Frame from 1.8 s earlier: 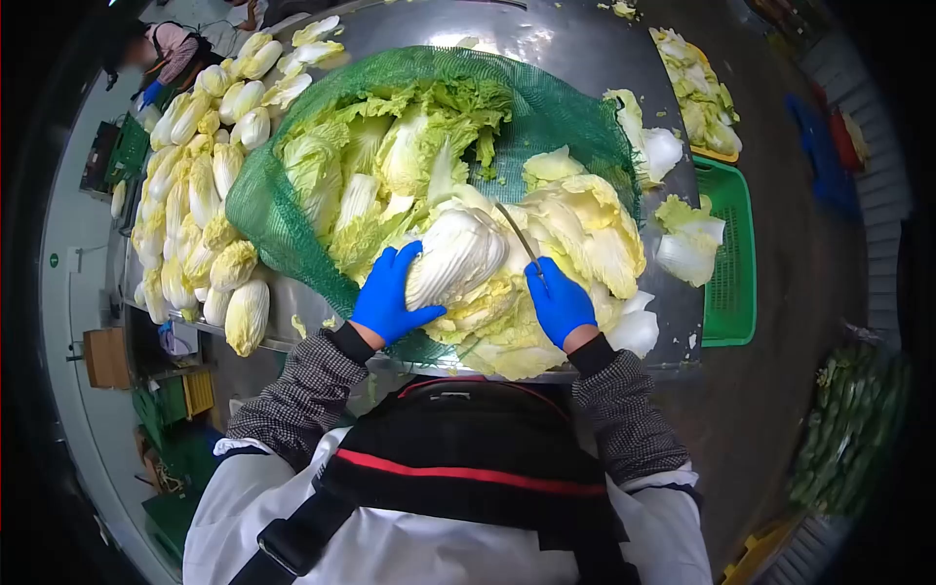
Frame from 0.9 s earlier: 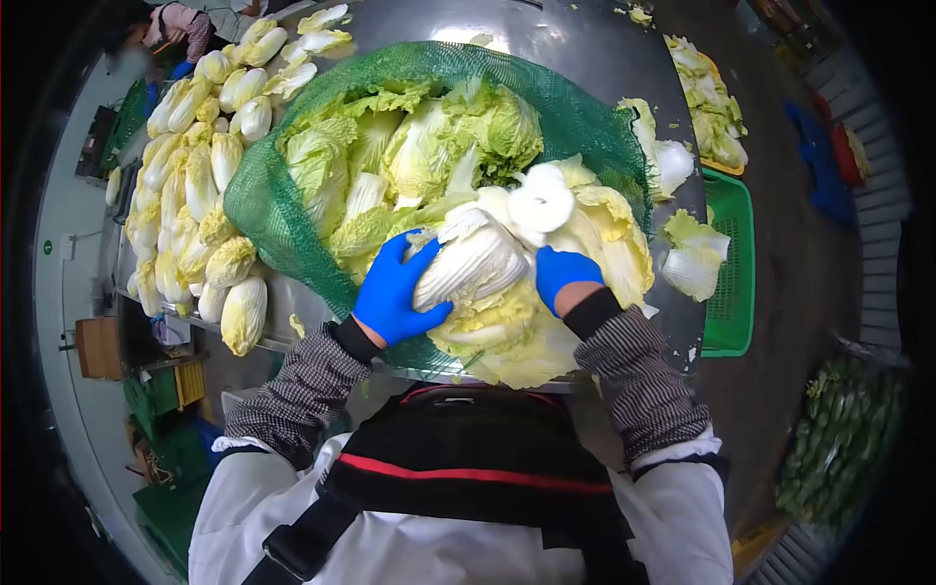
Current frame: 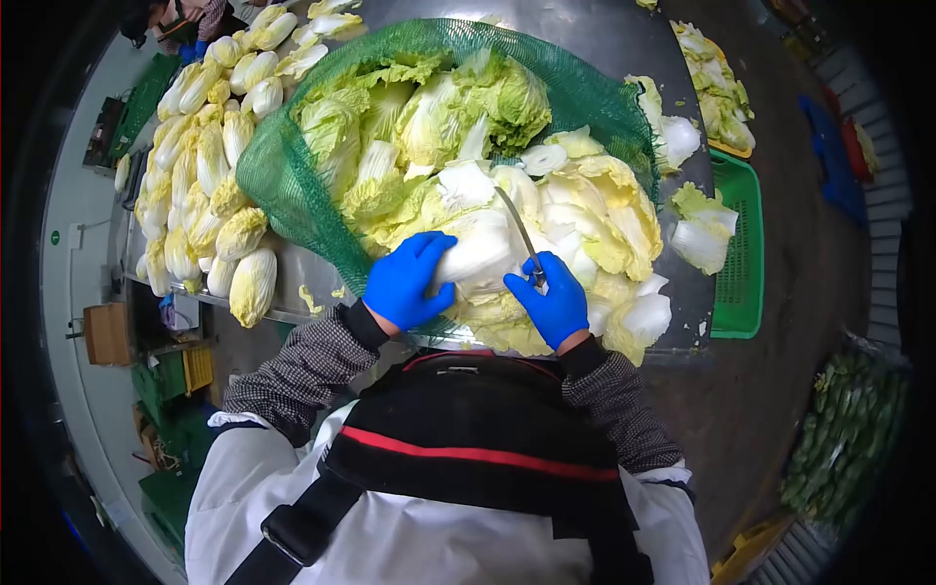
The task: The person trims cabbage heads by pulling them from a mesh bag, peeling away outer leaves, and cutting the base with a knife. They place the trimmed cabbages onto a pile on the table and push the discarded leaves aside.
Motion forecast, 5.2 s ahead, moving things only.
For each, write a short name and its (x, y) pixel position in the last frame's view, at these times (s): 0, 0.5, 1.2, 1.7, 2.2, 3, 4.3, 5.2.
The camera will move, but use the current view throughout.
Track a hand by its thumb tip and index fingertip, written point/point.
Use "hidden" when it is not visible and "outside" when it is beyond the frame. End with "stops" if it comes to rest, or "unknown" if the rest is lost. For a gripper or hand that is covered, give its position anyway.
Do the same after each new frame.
curved knife: (524, 237) (517, 251) (578, 246) (534, 186) (572, 170) (537, 185) (523, 190) (523, 187)
pale yellow napa cabbage: (468, 257) (476, 267) (482, 240) (480, 237) (457, 228) (468, 252) (468, 254) (476, 250)
left hand: (446, 284)/(450, 244) (470, 298)/(469, 236) (481, 227)/(477, 187) (478, 222)/(455, 181) (404, 200)/(437, 188) (408, 200)/(462, 201) (440, 224)/(440, 180) (471, 234)/(454, 171)
right hand: (509, 281)/(530, 274) (500, 297)/(528, 285) (561, 300)/(575, 272) (510, 225)/(544, 196) (549, 224)/(579, 185) (519, 253)/(529, 200) (513, 259)/(533, 195) (512, 253)/(543, 185)

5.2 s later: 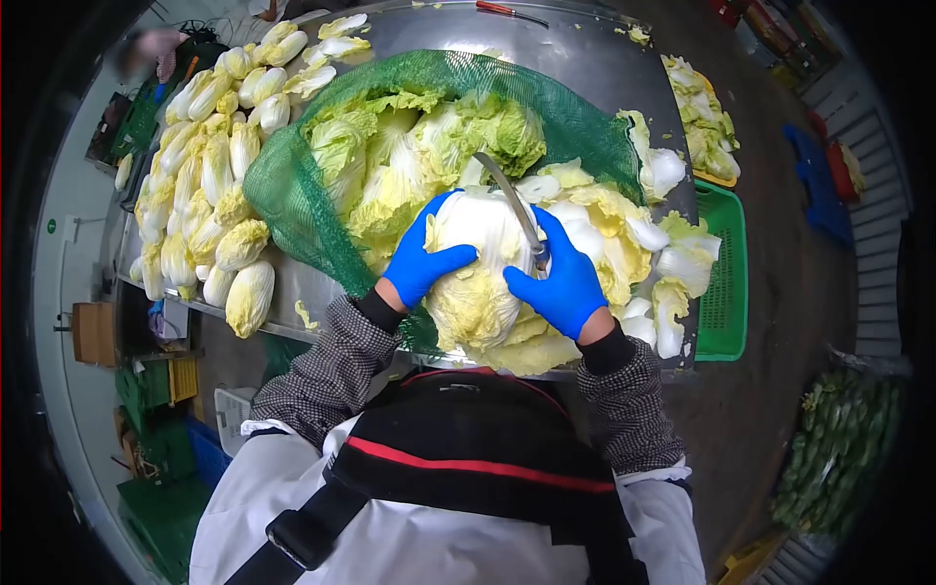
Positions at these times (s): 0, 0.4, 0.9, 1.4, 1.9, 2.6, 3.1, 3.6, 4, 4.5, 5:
curved knife: (521, 212) (570, 233) (541, 201) (551, 205) (491, 205) (605, 183) (547, 182) (489, 210) (498, 220) (525, 179) (485, 200)
pale yellow napa cabbage: (475, 269) (462, 268) (460, 266) (451, 270) (466, 253) (440, 254) (453, 261) (468, 254) (470, 258) (446, 249) (455, 263)
left hand: (472, 254)/(457, 196) (415, 203)/(463, 200) (415, 210)/(468, 209) (400, 227)/(442, 226) (459, 250)/(445, 210) (389, 219)/(437, 215) (418, 234)/(444, 222) (472, 244)/(456, 204) (478, 255)/(439, 197) (392, 202)/(447, 189) (438, 244)/(454, 215)
right hand: (509, 272)/(538, 211) (545, 257)/(569, 218) (513, 250)/(532, 222) (528, 255)/(536, 230) (482, 271)/(514, 205) (587, 226)/(599, 197) (528, 240)/(529, 209) (497, 265)/(516, 205) (508, 269)/(520, 216) (511, 235)/(514, 210) (474, 262)/(501, 210)

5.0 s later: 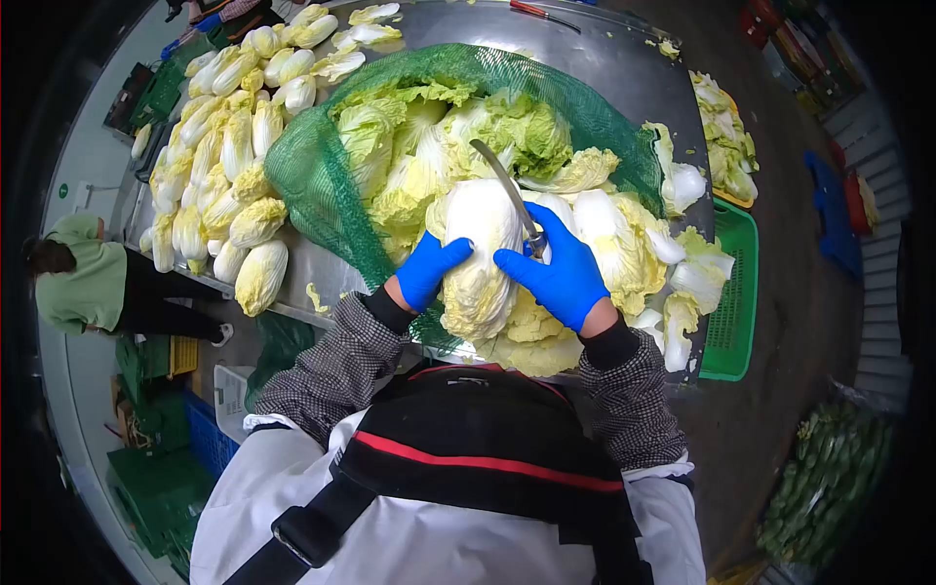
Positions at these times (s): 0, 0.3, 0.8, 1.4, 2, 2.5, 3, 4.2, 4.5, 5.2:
curved knife: (515, 197) (520, 204) (642, 185) (524, 194) (549, 201) (555, 180) hidden (437, 121) (391, 134) (393, 130)
pale yellow napa cabbage: (480, 257) (485, 262) (452, 241) (471, 248) (469, 259) (490, 251) (519, 256) (384, 172) (361, 165) (340, 168)
left hand: (465, 237)/(480, 210) (482, 257)/(478, 209) (403, 193)/(468, 189) (428, 206)/(470, 201) (438, 211)/(483, 213) (452, 208)/(481, 205) (483, 220)/(524, 221) (362, 204)/(350, 143) (332, 219)/(301, 147) (305, 192)/(308, 147)
right hand: (500, 259)/(529, 210) (519, 266)/(534, 220) (614, 224)/(629, 201) (509, 251)/(519, 215) (535, 273)/(530, 235) (541, 237)/(558, 207) (557, 230)/(545, 222) (422, 148)/(425, 142) (372, 155)/(380, 155) (380, 154)/(382, 151)

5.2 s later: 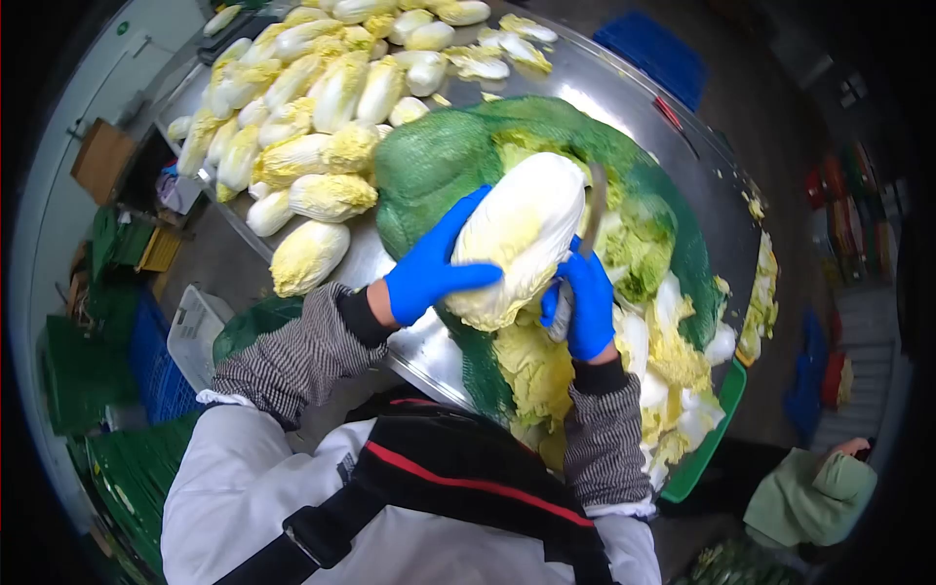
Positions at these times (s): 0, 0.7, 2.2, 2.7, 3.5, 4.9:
curved knife: (589, 234) (552, 388) hidden (674, 340) (704, 280) (642, 386)
pale yellow napa cabbage: (516, 238) (344, 90) hidden hidden hidden hidden
green-leafed napa cabbage: (636, 238) (636, 238) (636, 238) (628, 243) (655, 290) (634, 385)
heap of loose cabbage leaves: (646, 373) (646, 373) (725, 404) (703, 375) stops
left hand: (501, 272)/(496, 193) (330, 65)/(326, 65) (739, 426)/(743, 411) (618, 217)/(617, 205) (682, 291)/(667, 242) (626, 412)/(643, 359)
right hand: (571, 256)/(559, 240) (530, 391)/(549, 360) (698, 441)/(702, 435) (665, 368)/(662, 357) (702, 287)/(691, 281) (642, 403)/(641, 399)

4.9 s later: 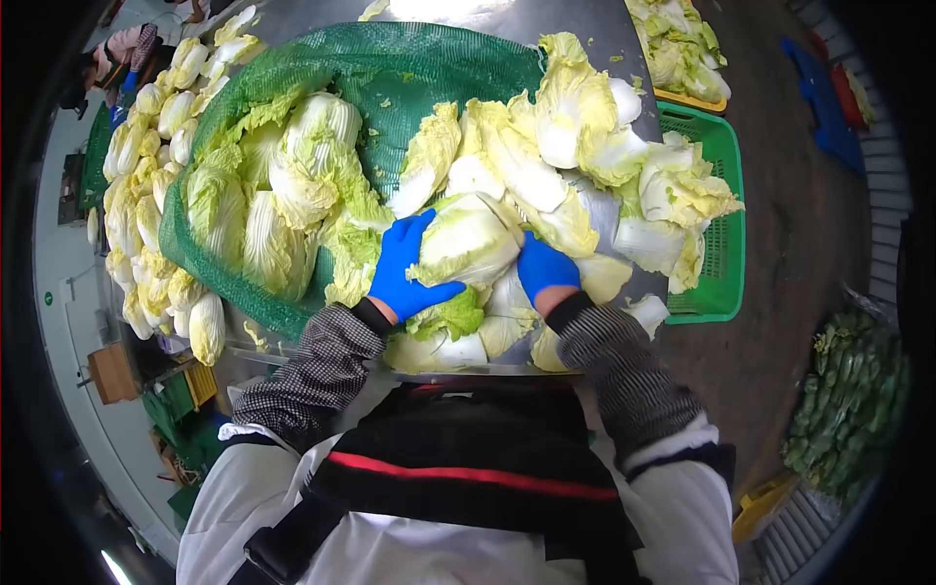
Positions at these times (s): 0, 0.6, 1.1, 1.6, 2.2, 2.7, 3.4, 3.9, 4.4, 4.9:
curved knife: (512, 231) (521, 245) (496, 236) (516, 218) (492, 211) (492, 221) (499, 252) (496, 263) (498, 247) (525, 266)
green-leafed napa cabbage: (465, 246) (460, 300) (461, 306) (467, 283) (461, 278) (448, 271) (447, 273) (455, 275) (449, 277) (451, 285)
left hand: (460, 290)/(431, 216) (411, 293)/(405, 258) (412, 252)/(378, 207) (466, 308)/(448, 247) (434, 268)/(433, 232) (415, 242)/(420, 219) (454, 316)/(417, 240) (458, 316)/(423, 244) (445, 292)/(415, 236) (356, 232)/(333, 209)
right hand: (524, 251)/(526, 245) (536, 273)/(538, 272) (490, 279)/(518, 245) (513, 266)/(533, 242) (480, 259)/(499, 226) (483, 266)/(498, 242) (514, 285)/(513, 272) (518, 294)/(520, 284) (517, 274)/(525, 266) (505, 301)/(521, 290)

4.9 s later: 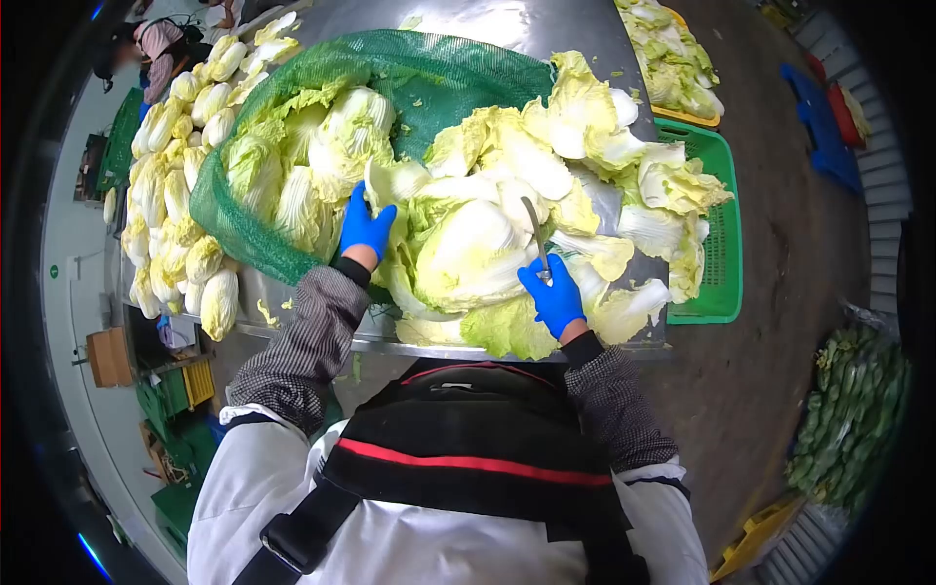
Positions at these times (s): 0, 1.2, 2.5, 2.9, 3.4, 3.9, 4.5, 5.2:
curved knife: (538, 240) (486, 171) (536, 206) (491, 173) (493, 239) (480, 239) (485, 231) (451, 232)
green-leafed napa cabbage: (471, 256) (442, 232) (441, 249) (447, 231) (449, 257) (451, 250) (427, 262) (424, 256)
left hand: (387, 203)/(367, 184) (444, 244)/(408, 176) (404, 227)/(415, 199) (377, 198)/(430, 185) (463, 284)/(428, 216) (463, 268)/(433, 216) (419, 266)/(402, 215) (398, 244)/(401, 210)
right hand: (520, 271)/(535, 264) (476, 241)/(498, 187) (532, 231)/(533, 185) (466, 247)/(495, 186) (509, 269)/(509, 257) (499, 261)/(502, 256) (505, 251)/(509, 252) (458, 287)/(469, 252)

